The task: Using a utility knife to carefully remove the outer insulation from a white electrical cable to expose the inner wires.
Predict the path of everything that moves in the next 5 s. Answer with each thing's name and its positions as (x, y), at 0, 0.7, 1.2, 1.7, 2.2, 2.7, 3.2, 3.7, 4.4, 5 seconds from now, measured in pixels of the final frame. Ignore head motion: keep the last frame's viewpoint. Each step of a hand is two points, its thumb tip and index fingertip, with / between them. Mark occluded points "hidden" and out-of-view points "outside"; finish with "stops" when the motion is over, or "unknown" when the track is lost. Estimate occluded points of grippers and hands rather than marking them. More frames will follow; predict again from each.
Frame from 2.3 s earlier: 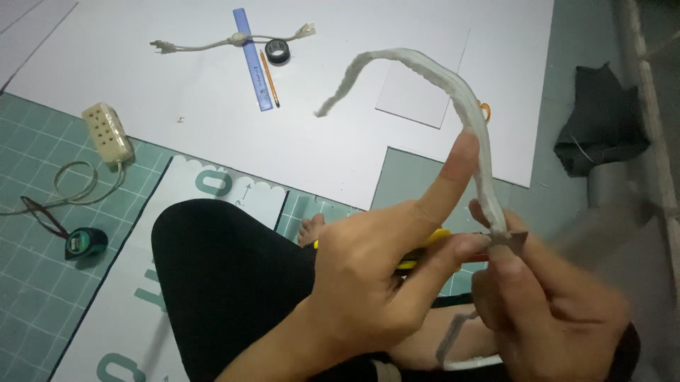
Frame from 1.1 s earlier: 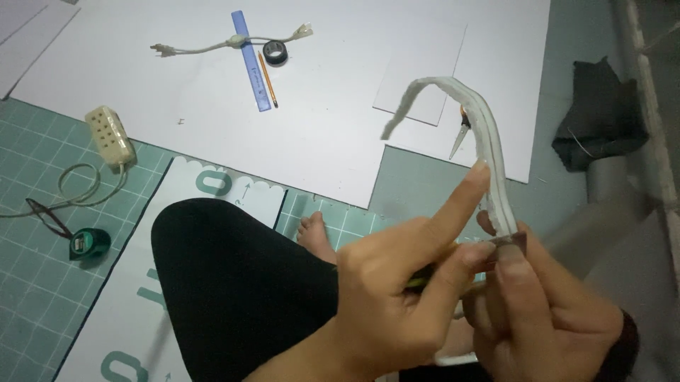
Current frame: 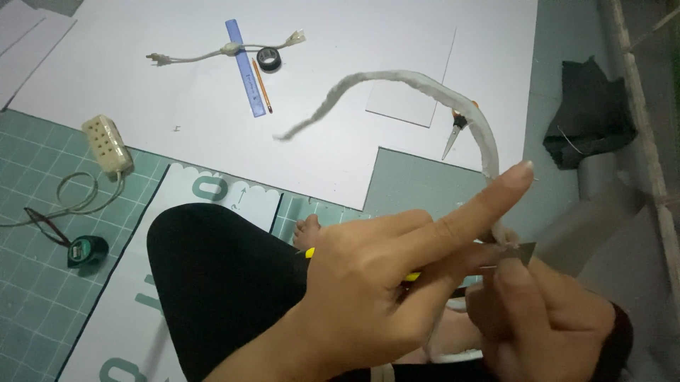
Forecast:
white electrical cable: (490, 161) (496, 211) (471, 221) (445, 228) (443, 219) (448, 211) (451, 195) (461, 210) (477, 214) (487, 220)
yellow and black utility knife: (412, 275) (418, 254) (354, 176) (339, 167) (352, 177) (359, 187) (379, 229) (398, 252) (407, 259) (417, 269)
left hand: (471, 252)/(512, 176) (473, 232)/(446, 128) (420, 186)/(383, 81) (403, 164)/(378, 109) (414, 181)/(391, 132) (419, 189)/(418, 141) (435, 223)/(400, 122) (445, 230)/(426, 133) (452, 237)/(446, 140) (462, 238)/(459, 156)
right hand: (515, 262)/(487, 310) (517, 254)/(474, 245) (501, 234)/(458, 244) (494, 243)/(438, 271) (460, 234)/(426, 236) (467, 226)/(437, 259) (477, 231)/(442, 191) (494, 253)/(455, 206) (502, 252)/(474, 216) (514, 256)/(478, 241)

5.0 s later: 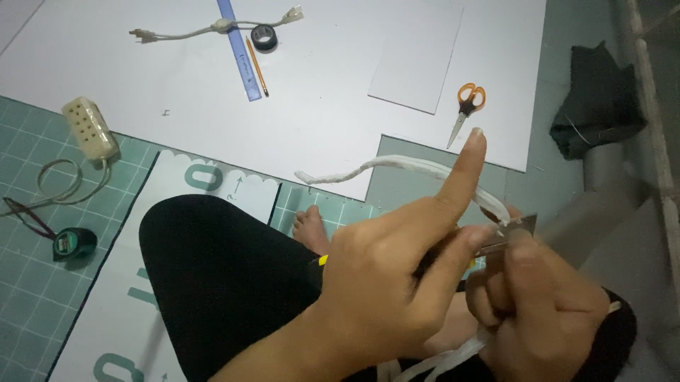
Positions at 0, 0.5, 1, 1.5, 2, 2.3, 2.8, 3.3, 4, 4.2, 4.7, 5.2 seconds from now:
white electrical cable: (498, 210) (501, 207) (485, 232) (523, 229) (480, 225) (460, 225) (461, 227) (462, 214) (461, 189) (457, 190) (446, 192) (445, 212)
yellow and black utility knife: (427, 261) (433, 261) (417, 224) (387, 238) (375, 223) (379, 233) (377, 225) (390, 241) (317, 222) (317, 222) (338, 229) (346, 230)
left hand: (475, 230)/(476, 142) (481, 228)/(491, 152) (419, 179)/(452, 153) (454, 243)/(429, 154) (436, 213)/(404, 228) (444, 238)/(443, 213) (447, 242)/(431, 194) (417, 263)/(446, 187) (342, 227)/(338, 173) (356, 221)/(333, 148) (388, 235)/(383, 143) (392, 235)/(378, 113)
right hand: (522, 247)/(485, 231) (523, 248)/(484, 277) (523, 227)/(454, 209) (562, 219)/(485, 214) (506, 261)/(485, 214) (503, 262)/(473, 239) (510, 274)/(478, 241) (490, 243)/(450, 213) (500, 234)/(472, 191) (497, 235)/(470, 189) (485, 191)/(453, 246) (478, 209)/(432, 244)

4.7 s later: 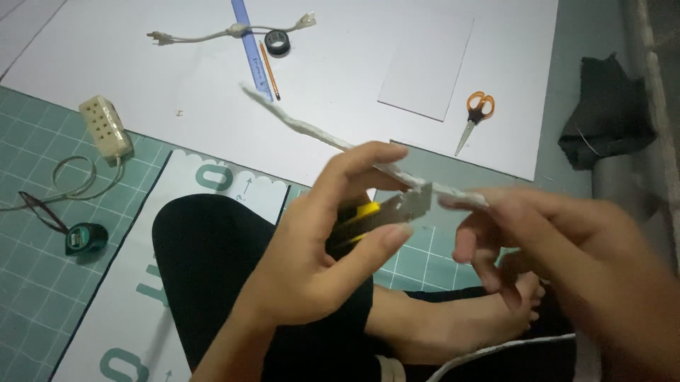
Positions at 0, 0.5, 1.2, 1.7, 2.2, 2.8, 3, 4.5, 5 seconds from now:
white electrical cable: (459, 195) (457, 215) (468, 224) (462, 198) (464, 208) (470, 212) (478, 212) (494, 219) (496, 215)
yellow and black utility knife: (351, 227) (359, 229) (339, 202) (390, 245) (398, 254) (411, 257) (421, 259) (434, 263) (442, 256)
left hand: (401, 235)/(398, 144) (405, 235)/(395, 114) (381, 203)/(353, 86) (445, 248)/(389, 113) (448, 249)/(395, 118) (464, 251)/(412, 121) (470, 255)/(423, 124) (485, 260)/(437, 118) (484, 258)/(447, 123)
right hand: (498, 196)/(463, 250) (490, 214)/(442, 248) (512, 253)/(423, 233) (502, 228)/(444, 192) (497, 248)/(462, 197) (497, 246)/(479, 267) (510, 246)/(472, 226) (521, 249)/(479, 209) (530, 247)/(483, 217)

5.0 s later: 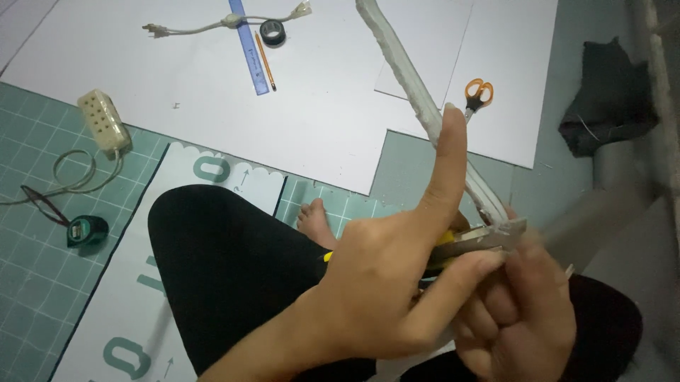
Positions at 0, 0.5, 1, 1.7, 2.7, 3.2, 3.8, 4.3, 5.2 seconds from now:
white electrical cable: (493, 209) (486, 208) (487, 215) (482, 214) (470, 201) (475, 202) (476, 193) (494, 207) (456, 209)
yellow and black utility knife: (438, 253) (435, 250) (432, 258) (421, 257) (417, 240) (422, 247) (424, 241) (411, 187) (381, 213)
left hand: (480, 253)/(441, 115) (477, 245)/(433, 119) (479, 255)/(432, 115) (476, 257)/(447, 110) (460, 238)/(462, 113) (463, 240)/(461, 120) (470, 235)/(466, 117) (431, 204)/(447, 142) (429, 192)/(448, 183)
right hand: (529, 241)/(481, 211) (523, 233)/(461, 202) (521, 247)/(470, 212) (510, 245)/(464, 204) (497, 231)/(466, 205) (506, 233)/(473, 239) (514, 228)/(482, 255) (534, 207)/(460, 187) (481, 234)/(433, 198)

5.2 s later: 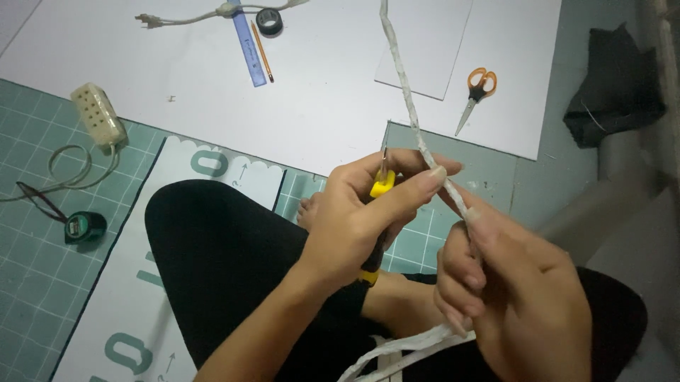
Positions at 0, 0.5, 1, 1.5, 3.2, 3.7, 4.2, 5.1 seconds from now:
white electrical cable: (455, 196) (459, 197) (455, 195) (453, 197) (410, 211) (428, 208) (400, 215) (215, 268)
yellow and black utility knife: (378, 202) (373, 215) (381, 201) (376, 194) hidden hidden (142, 368) outside
left hand: (427, 179)/(447, 170) (412, 165)/(443, 156) (432, 183)/(435, 191) (429, 180)/(445, 156) (81, 335)/(61, 339) unknown
right hand: (480, 222)/(432, 186) (483, 230)/(441, 186) (478, 220)/(451, 179) (471, 230)/(452, 189) (423, 234)/(391, 223) (429, 230)/(406, 199) (403, 227)/(372, 200) (212, 283)/(204, 265)

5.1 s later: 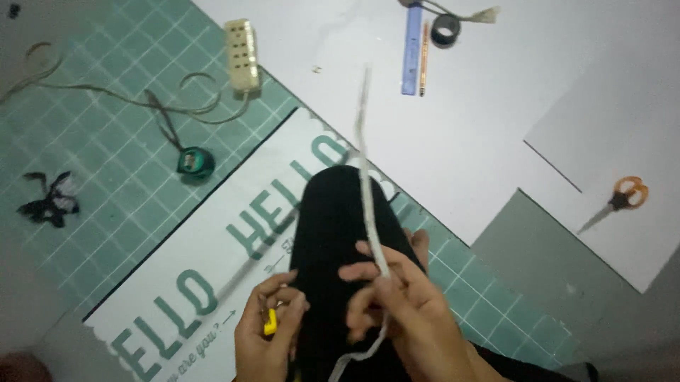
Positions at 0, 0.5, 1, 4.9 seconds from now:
white electrical cable: (380, 260) (332, 276) (396, 280) outside
yellow and black utility knife: (271, 327) (296, 323) (357, 312) (650, 322)
left hand: (302, 309)/(292, 281) (302, 296)/(316, 272) (377, 277)/(376, 245) (393, 351)/(416, 286)
right hand: (381, 277)/(364, 247) (323, 297)/(306, 294) (395, 300)/(375, 298) outside/(613, 295)

